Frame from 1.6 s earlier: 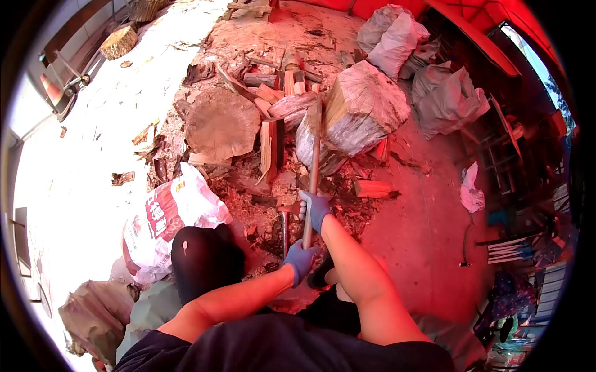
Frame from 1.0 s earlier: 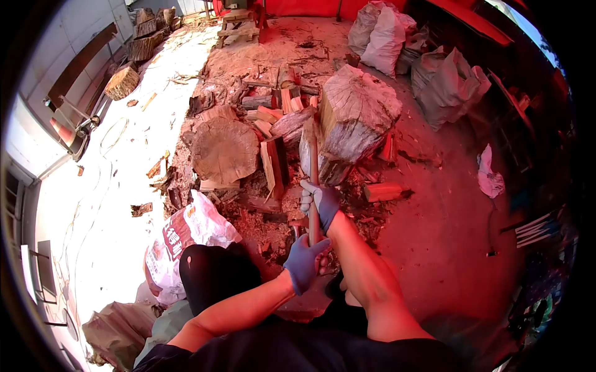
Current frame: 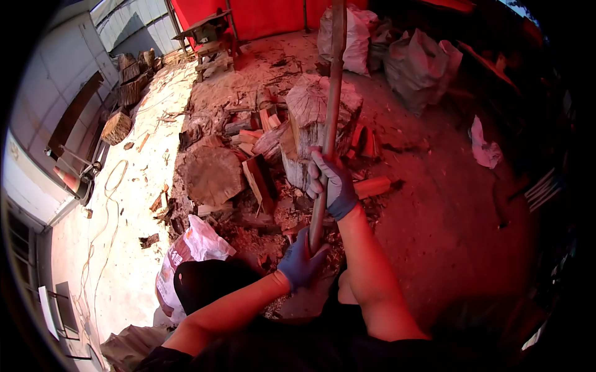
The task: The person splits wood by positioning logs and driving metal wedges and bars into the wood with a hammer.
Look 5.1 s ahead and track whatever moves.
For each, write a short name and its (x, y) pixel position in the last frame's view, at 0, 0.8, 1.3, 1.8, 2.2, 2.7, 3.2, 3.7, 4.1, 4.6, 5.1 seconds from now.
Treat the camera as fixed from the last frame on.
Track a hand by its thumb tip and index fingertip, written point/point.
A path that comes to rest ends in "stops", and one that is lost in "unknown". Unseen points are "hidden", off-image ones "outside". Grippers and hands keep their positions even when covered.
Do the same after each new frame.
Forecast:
long-handled metal axe: (332, 116) (386, 160) (391, 156) (388, 160) (388, 165) (384, 162) (377, 162) (375, 167) (338, 160) (286, 175) (285, 169)
large weathered log: (321, 113) (320, 109) (309, 113) (307, 125) (310, 129) (323, 120) (319, 117) (317, 115) (318, 121) stops
left hand: (327, 248)/(318, 232) (349, 125)/(345, 104) (290, 132)/(304, 109) (325, 81)/(310, 71) (339, 86)/(323, 76) (342, 95)/(334, 80) (302, 109)/(298, 99) (305, 118)/(297, 114) (315, 241)/(327, 236) (317, 266)/(312, 270) (309, 262)/(307, 270)
right hand: (320, 155)/(312, 155) (385, 164)/(385, 164) (383, 159)/(390, 166) (383, 161)/(386, 163) (383, 163)/(384, 163) (379, 159)/(381, 160) (375, 162)/(375, 159) (374, 156)/(371, 156) (334, 167)/(334, 168) (279, 210)/(287, 217) (277, 206)/(285, 214)

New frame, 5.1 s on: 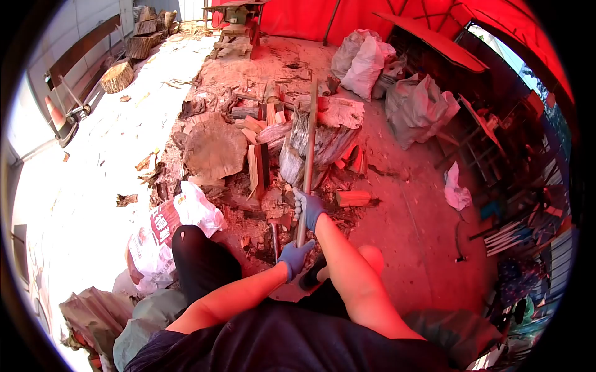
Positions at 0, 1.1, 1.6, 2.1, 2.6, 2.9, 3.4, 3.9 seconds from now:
long-handled metal axe: (310, 158) (284, 174) (303, 144) (329, 156) (358, 158) (368, 154) (379, 188) (374, 181)
left hand: (314, 241)/(309, 249) (308, 231)/(304, 239) (304, 231)/(300, 232) (339, 238)/(332, 243) (361, 238)/(353, 234) (365, 222)/(359, 220) (367, 149)/(364, 133) (358, 133)/(361, 129)
right hand: (293, 189)/(297, 197) (280, 188)/(285, 189) (286, 179)/(290, 185) (318, 184)/(317, 185) (346, 174)/(345, 181) (353, 167)/(352, 171) (379, 174)/(382, 181) (373, 170)/(378, 176)

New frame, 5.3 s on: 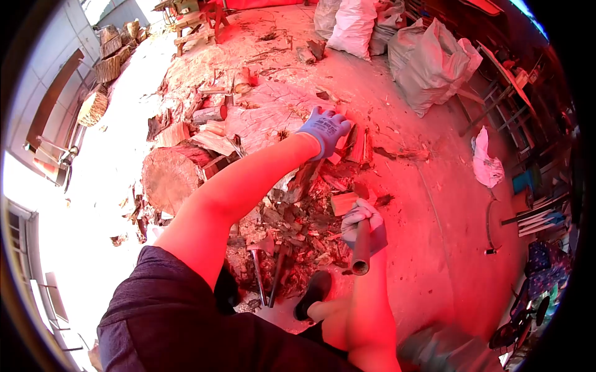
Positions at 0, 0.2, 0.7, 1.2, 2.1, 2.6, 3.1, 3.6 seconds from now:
long-handled metal axe: (362, 223) (361, 218) (342, 220) (351, 228) (358, 225) (345, 226) (291, 305) (217, 279)
large weathered log: (279, 126) (280, 127) (280, 126) (290, 136) (291, 130) (286, 129) (276, 150) (276, 150)
left hand: (327, 143)/(340, 129) (327, 158)/(343, 147) (326, 153)/(347, 146) (250, 113)/(214, 107) (254, 91)/(245, 84) (252, 119)/(234, 108) outside (252, 365)/(249, 355)
right hand: (361, 200)/(368, 209) (360, 198)/(367, 207) (342, 197)/(349, 205) (347, 203)/(355, 212) (354, 202)/(358, 207) (341, 205)/(348, 214) (290, 277)/(296, 291) (211, 290)/(223, 290)

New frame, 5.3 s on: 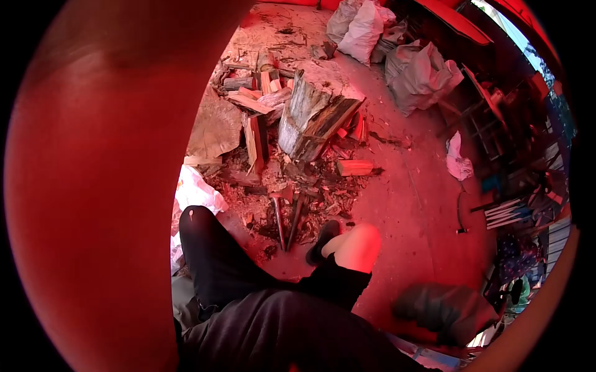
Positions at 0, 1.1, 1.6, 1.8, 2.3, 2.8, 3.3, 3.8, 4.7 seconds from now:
long-handled metal axe: hidden (277, 128) (329, 122) (375, 144) (380, 179) (379, 167) (379, 161) (375, 158) (373, 155)
large weathered log: (326, 110) (326, 110) (326, 110) (326, 110) (326, 110) (334, 96) (327, 92) (326, 88) (328, 87)
left hand: (429, 15)/(420, 11) (304, 210)/(301, 211) (330, 220)/(325, 215) (362, 217)/(356, 212) (382, 173)/(376, 167) (338, 104)/(328, 75) (316, 88)/(325, 64) (363, 99)/(364, 86) (347, 101)/(350, 87)
right hand: outside (269, 158)/(278, 160) (314, 154)/(315, 158) (363, 148)/(361, 152) (376, 163)/(379, 167) (375, 152)/(379, 155) (375, 149)/(375, 151) (372, 144)/(373, 147) (369, 141)/(371, 145)

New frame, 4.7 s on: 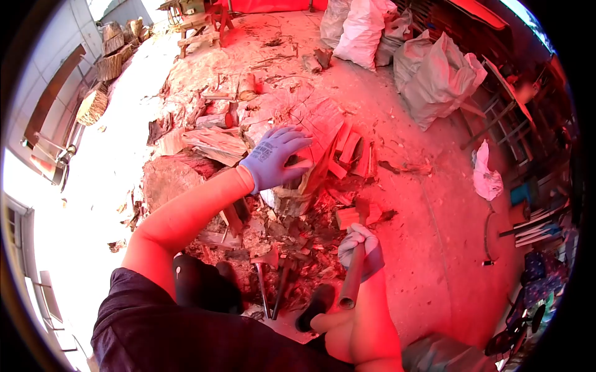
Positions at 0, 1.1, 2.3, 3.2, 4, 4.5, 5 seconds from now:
long-handled metal axe: (359, 246) (229, 301) hidden (217, 252) (197, 322) (258, 298) (350, 259)
left hand: (307, 173)/(314, 146) outside/(252, 359) unknown
right hand: (355, 224)/(358, 230) (212, 321)/(222, 321) (21, 231)/(27, 236) (210, 290)/(222, 289) (200, 291)/(211, 304) (249, 304)/(254, 306) (337, 256)/(342, 262)

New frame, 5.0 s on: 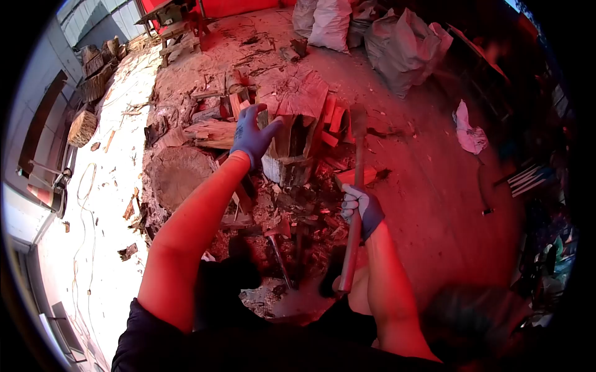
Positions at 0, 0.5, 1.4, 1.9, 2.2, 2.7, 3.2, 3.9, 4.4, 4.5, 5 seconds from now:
long-handled metal axe: (359, 186) (362, 178) (365, 172) (359, 173) (356, 175) (353, 201) (369, 246) (282, 193) (280, 166) (307, 104) outside
large weathered log: (294, 110) (292, 111) (306, 115) (305, 104) (298, 100) (293, 125) stops
left hand: (279, 122)/(264, 106) (310, 69)/(283, 54) (335, 89)/(324, 67) (299, 122)/(305, 94) (283, 119)/(294, 92) (332, 205)/(338, 194) (324, 365)/(337, 344) (314, 296)/(310, 296) (316, 290)/(309, 282) (323, 291)/(312, 273) (299, 231)/(299, 229)
right hand: (347, 185)/(352, 190) (352, 176)/(357, 180) (357, 170)/(365, 175) (351, 173)/(358, 177) (347, 175)/(354, 178) (344, 189)/(348, 192) (337, 253)/(339, 249) (272, 233)/(283, 241) (265, 223)/(279, 227) (239, 214)/(272, 224) (262, 141)/(275, 144)

